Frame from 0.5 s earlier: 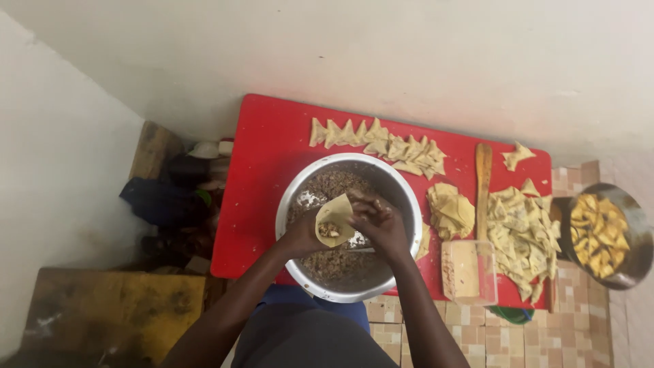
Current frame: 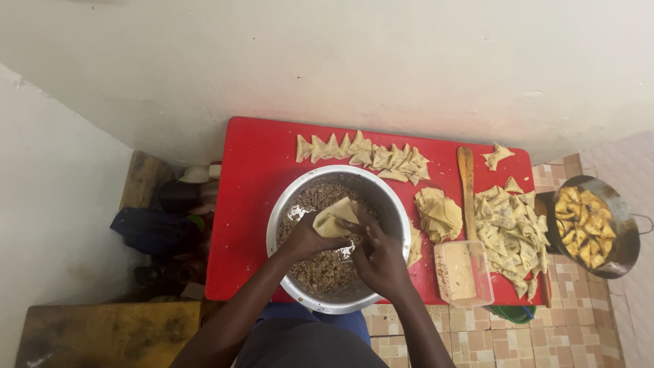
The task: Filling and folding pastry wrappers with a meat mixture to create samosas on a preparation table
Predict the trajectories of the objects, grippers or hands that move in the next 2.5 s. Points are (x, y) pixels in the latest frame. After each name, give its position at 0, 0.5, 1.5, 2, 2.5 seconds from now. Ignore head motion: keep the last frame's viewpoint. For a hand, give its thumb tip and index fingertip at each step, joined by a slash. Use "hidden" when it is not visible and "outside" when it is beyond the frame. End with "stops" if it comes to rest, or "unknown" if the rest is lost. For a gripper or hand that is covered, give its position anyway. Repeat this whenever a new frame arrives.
meat-filled pastry wrapper cone: (335, 219) (351, 233) (403, 244) (392, 235) (400, 245)
left hand: (347, 248)/(343, 227) (361, 249)/(364, 237) (402, 241)/(400, 238) (397, 239)/(400, 226) (399, 254)/(403, 227)
right hand: (359, 249)/(352, 207) (356, 246)/(368, 240) (452, 297)/(453, 275) (473, 284)/(468, 276) (412, 261)/(416, 237)

